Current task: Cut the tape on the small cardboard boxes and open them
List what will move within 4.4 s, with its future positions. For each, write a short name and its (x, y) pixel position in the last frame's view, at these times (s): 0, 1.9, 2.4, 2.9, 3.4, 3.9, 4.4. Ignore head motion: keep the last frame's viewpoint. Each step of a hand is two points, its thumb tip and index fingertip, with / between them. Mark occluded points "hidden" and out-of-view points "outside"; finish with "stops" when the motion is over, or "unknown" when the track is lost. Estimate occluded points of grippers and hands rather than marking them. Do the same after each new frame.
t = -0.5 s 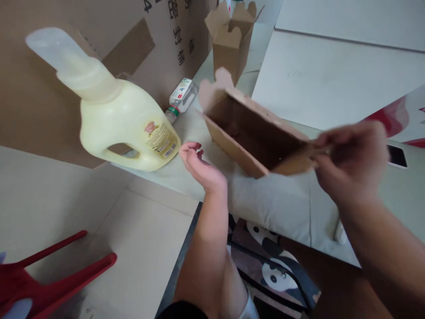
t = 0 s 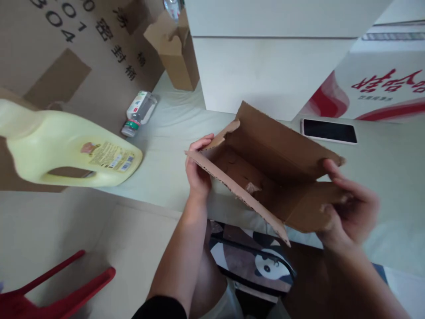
small brown cardboard box: (262, 173) (288, 141) (272, 141) (262, 149) (268, 152) (294, 167) (293, 170)
white utility knife: (294, 216) (294, 216) (294, 216) (294, 216) (305, 202) (315, 199) hidden
left hand: (190, 153)/(210, 144) (250, 159)/(253, 184) (218, 137)/(211, 130) (235, 143)/(232, 125) (244, 151)/(239, 135) (255, 173)/(266, 163) (261, 178)/(272, 166)
right hand: (314, 199)/(334, 177) (314, 198)/(320, 169) (286, 195)/(285, 185) (290, 192)/(277, 173) (298, 197)/(300, 190) (318, 201)/(308, 191) unknown

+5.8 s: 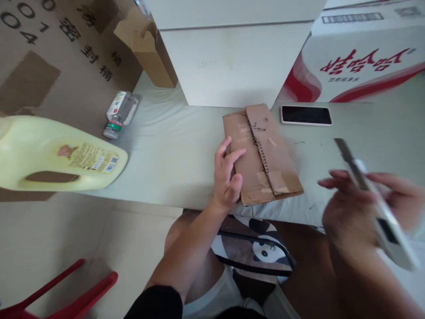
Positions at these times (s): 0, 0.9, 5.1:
small brown cardboard box: (261, 154) (228, 139) (257, 148)
left hand: (240, 181)/(246, 155) (187, 159)/(196, 155) (192, 145)/(198, 142)

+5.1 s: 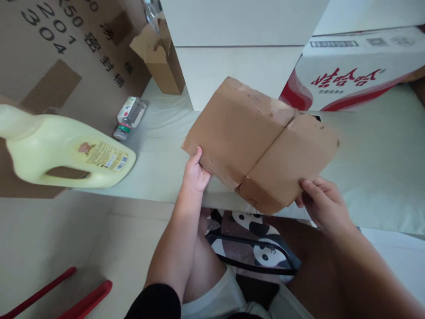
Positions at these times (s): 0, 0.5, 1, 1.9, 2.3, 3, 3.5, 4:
small brown cardboard box: (260, 146) (323, 107) outside hidden hidden hidden hidden hidden
small brown cardboard box: (161, 60) (161, 60) (161, 60) (129, 87) (137, 98) (226, 155) (230, 130) (225, 141)
left hand: (202, 144)/(206, 142) (213, 146)/(225, 155) (220, 140)/(229, 154) (178, 143)/(183, 152) (151, 152)/(158, 156) (203, 142)/(206, 133) (188, 138)/(200, 140) (197, 141)/(196, 150)

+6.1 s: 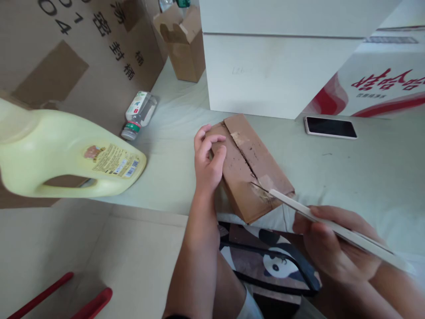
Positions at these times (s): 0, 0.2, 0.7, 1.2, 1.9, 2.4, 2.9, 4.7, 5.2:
small brown cardboard box: (251, 167) (247, 166) (248, 167) (233, 158) (267, 158) (273, 168) (267, 161) (290, 163) (390, 128)
white utility knife: (332, 227) (339, 234) (326, 241) (365, 216) hidden hidden hidden hidden (307, 178)
left hand: (222, 144)/(224, 143) (222, 144)/(224, 143) (221, 147)/(225, 145) (194, 146)/(197, 141) (207, 142)/(209, 146) (242, 154)/(234, 156) (237, 150)/(224, 146) unknown
right hand: (308, 222)/(309, 215) (309, 215)/(311, 215) (299, 218)/(301, 226) (338, 206)/(336, 208) (292, 202)/(292, 177) (272, 208)/(274, 209) (283, 202)/(288, 197) (378, 211)/(352, 199) unknown

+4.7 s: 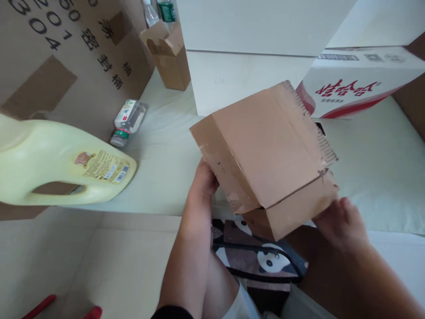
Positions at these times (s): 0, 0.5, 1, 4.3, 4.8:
small brown cardboard box: (266, 159) (337, 129) outside stops
small brown cardboard box: (168, 56) (168, 56) (168, 56) (296, 168) (293, 131)

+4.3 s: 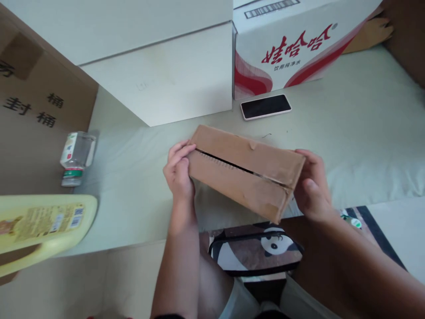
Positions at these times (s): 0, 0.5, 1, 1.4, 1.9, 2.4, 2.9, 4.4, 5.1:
small brown cardboard box: (244, 171) (223, 134) (235, 145) (209, 168) stops
white utility knife: (239, 177) (239, 177) (239, 177) (239, 177) (239, 177) (239, 177) (239, 177) (264, 165) (284, 169)
right hand: (302, 180)/(293, 154) (262, 196)/(254, 163) (279, 179)/(269, 164) (261, 214)/(244, 199) (258, 227)/(242, 210) (250, 214)/(238, 202) (250, 207)/(237, 202) (265, 174)/(263, 164) (282, 172)/(278, 156)

